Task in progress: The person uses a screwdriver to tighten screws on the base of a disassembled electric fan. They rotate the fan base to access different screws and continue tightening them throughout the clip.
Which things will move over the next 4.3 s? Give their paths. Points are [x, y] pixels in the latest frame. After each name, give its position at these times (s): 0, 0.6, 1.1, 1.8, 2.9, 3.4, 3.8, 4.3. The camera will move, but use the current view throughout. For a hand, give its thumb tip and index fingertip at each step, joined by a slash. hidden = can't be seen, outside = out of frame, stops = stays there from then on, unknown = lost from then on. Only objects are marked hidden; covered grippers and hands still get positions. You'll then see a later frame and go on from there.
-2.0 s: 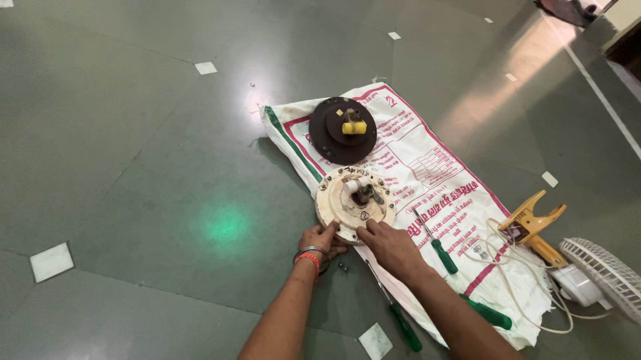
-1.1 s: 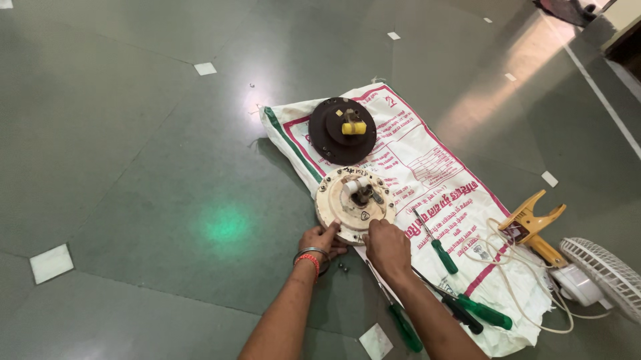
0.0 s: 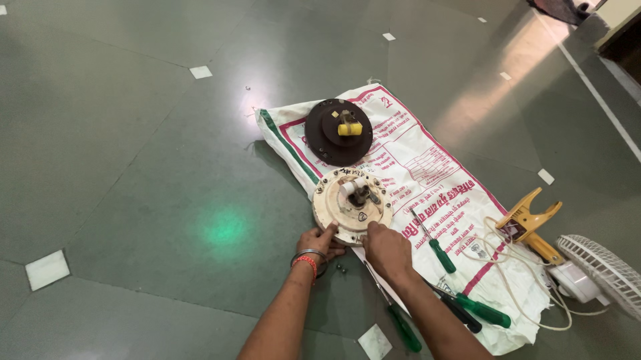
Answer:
right hand: [364, 239]/[374, 237] [373, 244]/[365, 235] [362, 237]/[371, 239] [365, 237]/[358, 231] [369, 241]/[370, 238] [366, 236]/[370, 236] [368, 239]/[362, 233] [362, 241]/[377, 236]

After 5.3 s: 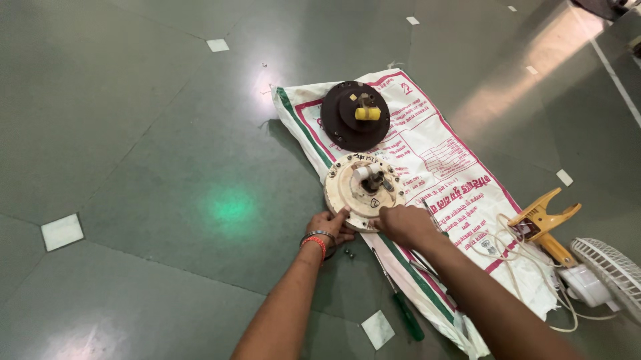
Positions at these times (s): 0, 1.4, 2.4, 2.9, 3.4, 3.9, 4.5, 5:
right hand: [373, 223]/[388, 222] [381, 229]/[376, 216] [379, 221]/[375, 216] [374, 226]/[375, 221] [378, 220]/[377, 218] [388, 228]/[384, 222] [388, 234]/[381, 222] [398, 231]/[383, 227]

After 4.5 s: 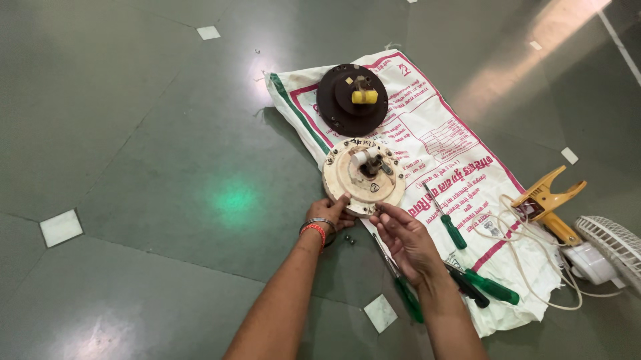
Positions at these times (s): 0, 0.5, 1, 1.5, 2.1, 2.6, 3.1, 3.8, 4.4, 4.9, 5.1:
green-handled screwdriver: [398, 277] [398, 277] [398, 277] [398, 277] [398, 277] [398, 276] [399, 274] [403, 286] [432, 219] [425, 200] [424, 196]
small metal screw: [377, 208] [375, 210] [377, 210] [378, 209] [373, 235] [357, 239] [356, 244] stops
left hand: [347, 194]/[346, 205] [348, 194]/[347, 205] [348, 194]/[346, 205] [348, 194]/[347, 205] [348, 194]/[346, 206] [347, 192]/[344, 205] [325, 184]/[327, 189] [333, 177]/[328, 184] [347, 191]/[344, 197] stops
right hand: [387, 218]/[379, 206] [396, 215]/[381, 212] [395, 216]/[384, 211] [393, 218]/[382, 207] [378, 237]/[372, 232] [362, 238]/[362, 232] [387, 268]/[394, 251] [401, 295]/[407, 281] [435, 223]/[435, 223] [429, 193]/[433, 200] [429, 194]/[429, 197]

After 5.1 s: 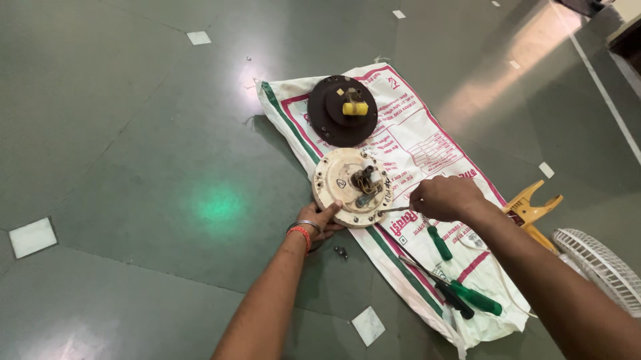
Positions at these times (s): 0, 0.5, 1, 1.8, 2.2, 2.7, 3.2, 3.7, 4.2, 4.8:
cream round fan motor housing: [352, 187] [352, 187] [351, 187] [355, 187] [354, 186] [359, 187] [360, 186] [355, 184] [364, 179] [366, 177]
green-handled screwdriver: [414, 208] [413, 208] [409, 205] [401, 213] [405, 214] [407, 220] [396, 212] [395, 197] [410, 207] [407, 215]
left hand: [339, 203]/[334, 207] [339, 202]/[334, 208] [338, 203]/[333, 208] [343, 205]/[335, 212] [344, 204]/[335, 211] [344, 202]/[336, 208] [351, 216]/[328, 190] [393, 209]/[389, 203] [384, 203]/[375, 170] [394, 189]/[391, 161]
right hand: [418, 206]/[418, 209] [417, 206]/[415, 208] [410, 199]/[420, 204] [412, 209]/[419, 215] [429, 222]/[423, 211] [425, 221]/[422, 210] [412, 209]/[414, 203] [392, 192]/[399, 177] [457, 170]/[438, 195] [457, 185]/[445, 213]

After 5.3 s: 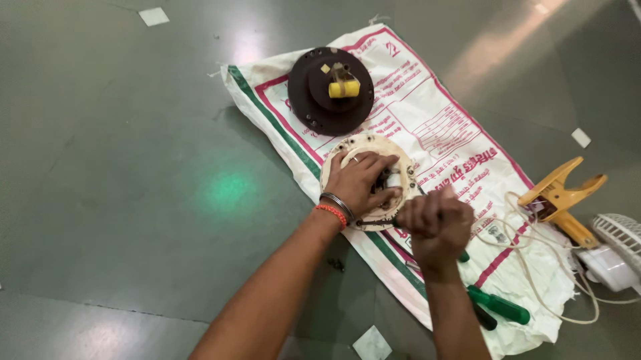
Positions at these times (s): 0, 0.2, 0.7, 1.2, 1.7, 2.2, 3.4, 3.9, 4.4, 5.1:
green-handled screwdriver: [395, 222] [392, 225] [441, 293] [422, 292] [418, 307] stops
left hand: [399, 195]/[395, 158] [390, 201]/[387, 159] [356, 196]/[356, 184] [310, 182]/[309, 187] [327, 195]/[328, 205] [327, 201]/[330, 215] [332, 203]/[332, 218] [331, 201]/[332, 215] stops
right hand: [451, 190]/[441, 226] [437, 187]/[427, 226] [462, 241]/[448, 270] [357, 292]/[366, 285] [337, 286]/[343, 262] [347, 274]/[350, 266] [357, 220]/[355, 216] [347, 218]/[351, 214] [353, 219]/[351, 216] [354, 223]/[350, 214]

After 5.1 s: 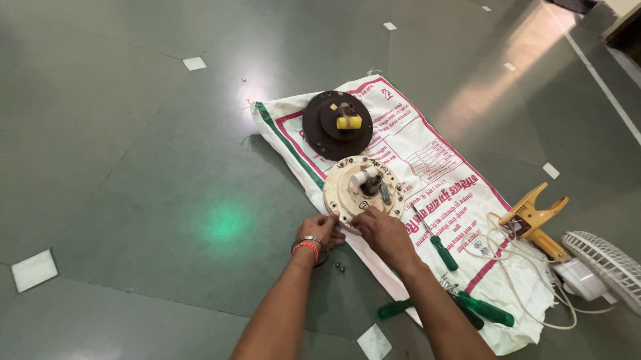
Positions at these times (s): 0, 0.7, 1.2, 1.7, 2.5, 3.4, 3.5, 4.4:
left hand: [337, 211]/[339, 224] [338, 212]/[339, 226] [338, 213]/[338, 227] [338, 213]/[338, 226] [340, 215]/[341, 224] [339, 225]/[337, 233] [339, 224]/[337, 233] [341, 219]/[341, 228]
right hand: [360, 228]/[356, 222] [359, 229]/[360, 224] [360, 228]/[359, 222] [362, 229]/[360, 222] [360, 229]/[363, 220] [368, 237]/[369, 235] [370, 234]/[371, 231] [367, 231]/[368, 227]

